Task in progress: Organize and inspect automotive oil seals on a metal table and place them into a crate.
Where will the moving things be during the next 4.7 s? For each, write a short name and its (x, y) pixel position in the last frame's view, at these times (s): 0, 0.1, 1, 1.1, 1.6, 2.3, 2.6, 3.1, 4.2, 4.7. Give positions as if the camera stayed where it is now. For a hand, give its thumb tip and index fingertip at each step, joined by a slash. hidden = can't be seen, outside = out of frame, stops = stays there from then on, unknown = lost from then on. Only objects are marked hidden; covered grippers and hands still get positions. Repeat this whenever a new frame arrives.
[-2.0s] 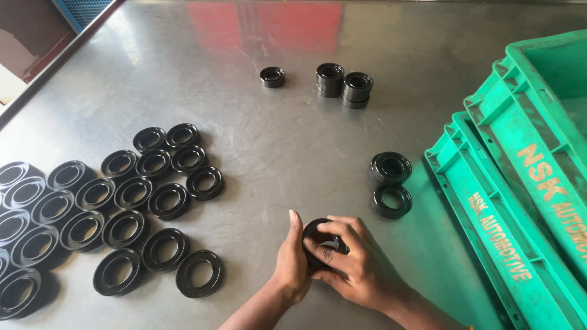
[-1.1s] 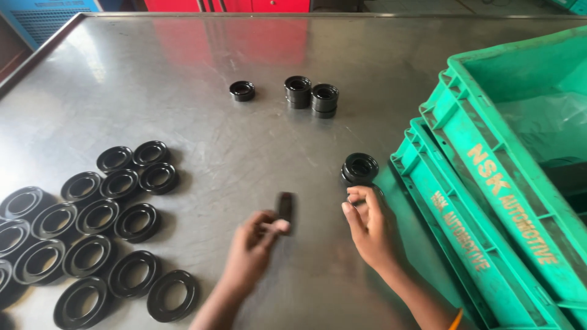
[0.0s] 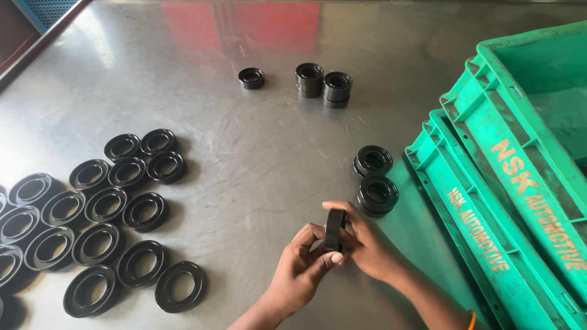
black oil seal: (335, 231) (334, 231) (297, 236) (300, 238) (314, 232) (374, 152) stops
black oil seal: (145, 212) (145, 212) (145, 212) (145, 212) (145, 212) (143, 212) (175, 213) (316, 217) (325, 226) (320, 233)
left hand: (339, 254)/(334, 245) (337, 252)/(334, 245) (263, 216)/(309, 217) (263, 217)/(311, 218) (283, 210)/(304, 218) (171, 217)/(164, 213) (195, 212)/(189, 207) (318, 225)/(317, 219) (332, 246)/(334, 238) (312, 227)/(325, 229)
right hand: (334, 233)/(325, 209) (337, 227)/(326, 206) (311, 270)/(306, 249) (316, 261)/(317, 239) (309, 260)/(309, 243) (353, 167)/(371, 154) (354, 168)/(367, 156) (337, 204)/(330, 201) (328, 223)/(318, 202) (328, 220)/(316, 200)

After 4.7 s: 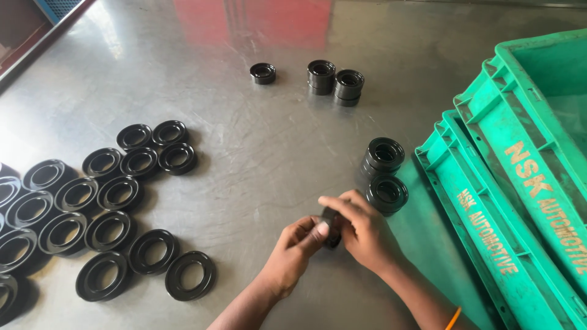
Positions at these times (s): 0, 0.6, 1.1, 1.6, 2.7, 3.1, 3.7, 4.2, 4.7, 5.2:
black oil seal: (329, 227) (305, 223) (351, 195) (394, 190) (403, 187) stops
black oil seal: (191, 275) (191, 275) (191, 275) (192, 267) (336, 225) (335, 225) (332, 225) (307, 221) (307, 228) (339, 189)
left hand: (320, 221)/(333, 224) (271, 202)/(317, 205) (269, 198)/(264, 206) (215, 286)/(195, 264) (340, 245)/(339, 238) (338, 244)/(335, 239) (335, 243)/(337, 238) (277, 205)/(309, 210) (282, 203)/(309, 221) (184, 241)/(161, 248)
right hand: (336, 215)/(326, 195) (319, 237)/(317, 214) (337, 221)/(351, 211) (367, 204)/(389, 196) (341, 219)/(329, 200) (340, 222)/(328, 202) (335, 229)/(323, 204) (316, 232)/(312, 214) (300, 259)/(297, 233) (344, 211)/(338, 206)

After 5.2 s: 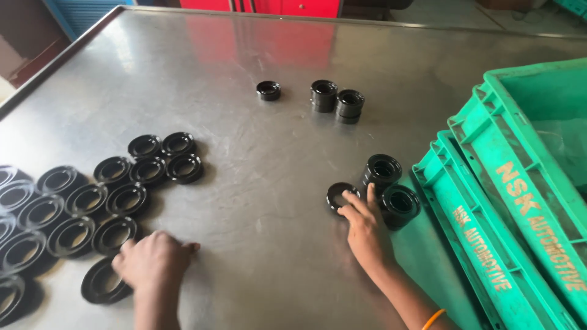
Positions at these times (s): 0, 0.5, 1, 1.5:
black oil seal: (160, 256) (329, 226) (335, 237) (334, 232)
left hand: (195, 246)/(172, 252) (325, 245)/(326, 234) (338, 254)/(339, 246) (337, 253)/(337, 245)
right hand: (349, 220)/(343, 215) (334, 223)/(326, 211) (343, 235)/(327, 209) (341, 238)/(327, 212)

